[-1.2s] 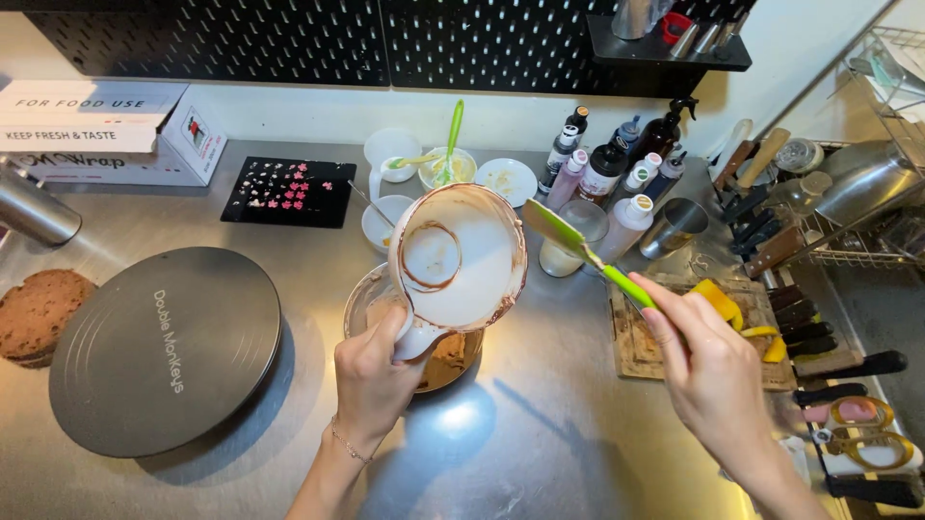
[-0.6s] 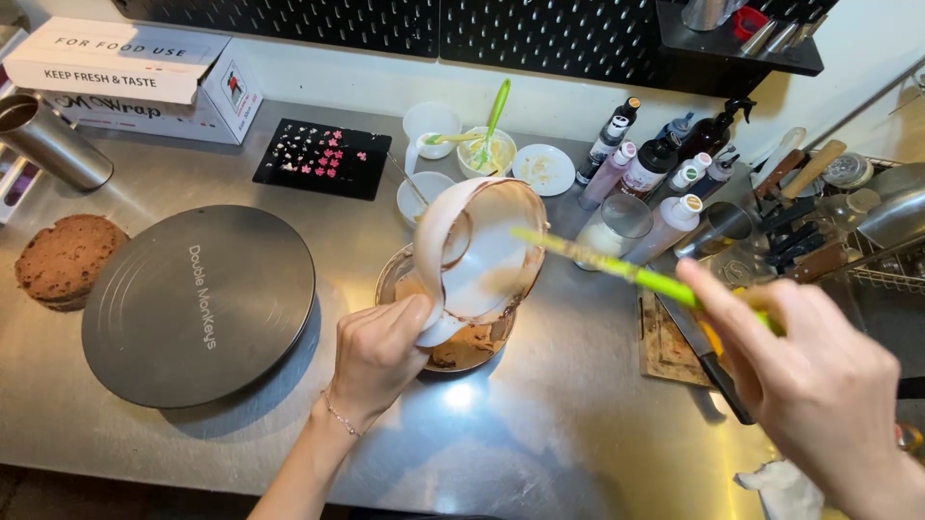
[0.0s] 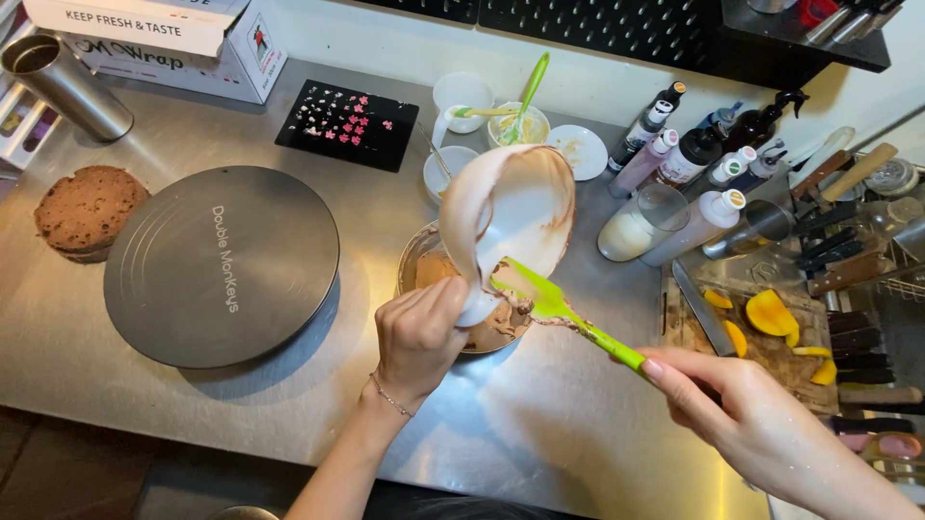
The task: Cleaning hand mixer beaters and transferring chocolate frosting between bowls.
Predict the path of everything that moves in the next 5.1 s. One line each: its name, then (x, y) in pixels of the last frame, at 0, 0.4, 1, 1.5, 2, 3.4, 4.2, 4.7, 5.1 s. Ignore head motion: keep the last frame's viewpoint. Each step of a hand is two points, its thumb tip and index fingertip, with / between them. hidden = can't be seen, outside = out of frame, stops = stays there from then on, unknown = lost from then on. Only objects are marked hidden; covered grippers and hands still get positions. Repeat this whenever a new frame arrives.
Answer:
white plastic jug with chocolate smears: (506, 228) (354, 221) (387, 235) (442, 289) (443, 315) (470, 202) (420, 203) (434, 235) (437, 221)
green silicone spatula: (578, 324) (497, 310) (546, 313) (489, 257) (505, 224) (500, 288) (513, 302) (544, 248) (520, 292)
left hand: (464, 292)/(454, 290) (380, 282)/(338, 303) (379, 294)/(352, 286) (394, 338)/(372, 309) (364, 351)/(370, 321) (385, 276)/(367, 281) (386, 284)/(369, 276) (393, 307)/(369, 274) (376, 284)/(368, 274)
right hand: (657, 374)/(632, 387) (520, 338)/(514, 307) (583, 359)/(585, 342) (555, 296)/(526, 244) (584, 219)/(546, 165) (553, 373)/(542, 323) (588, 376)/(557, 315) (670, 297)/(598, 229) (588, 328)/(575, 314)

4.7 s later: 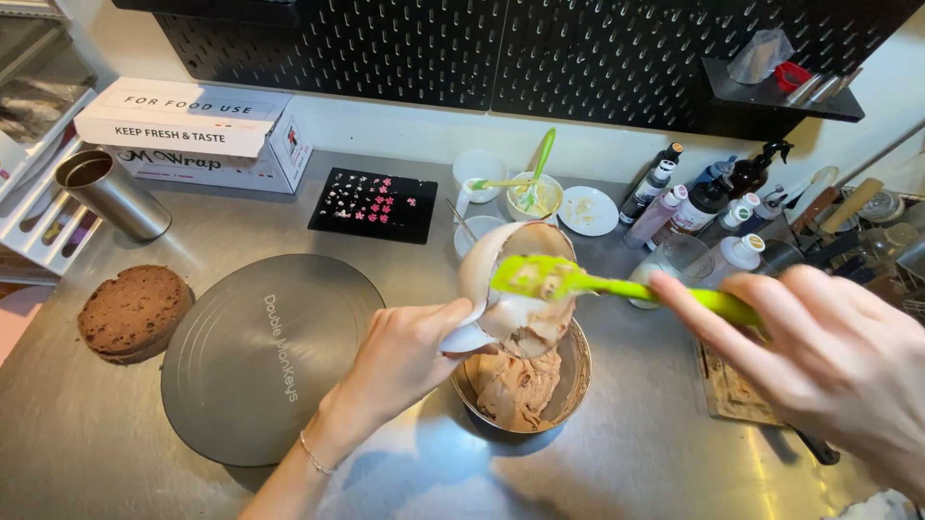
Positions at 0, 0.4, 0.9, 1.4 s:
white plastic jug with chocolate smears: (516, 286) (520, 273) (499, 262) (495, 399)
green silicone spatula: (619, 287) (584, 332) (582, 371) (565, 368)
left hand: (485, 355)/(462, 326) (469, 335)/(466, 326) (507, 333)/(480, 323) (491, 478)/(474, 453)
right hand: (743, 318)/(670, 266) (658, 358)/(639, 346) (648, 409)/(599, 407) (593, 385)/(596, 380)

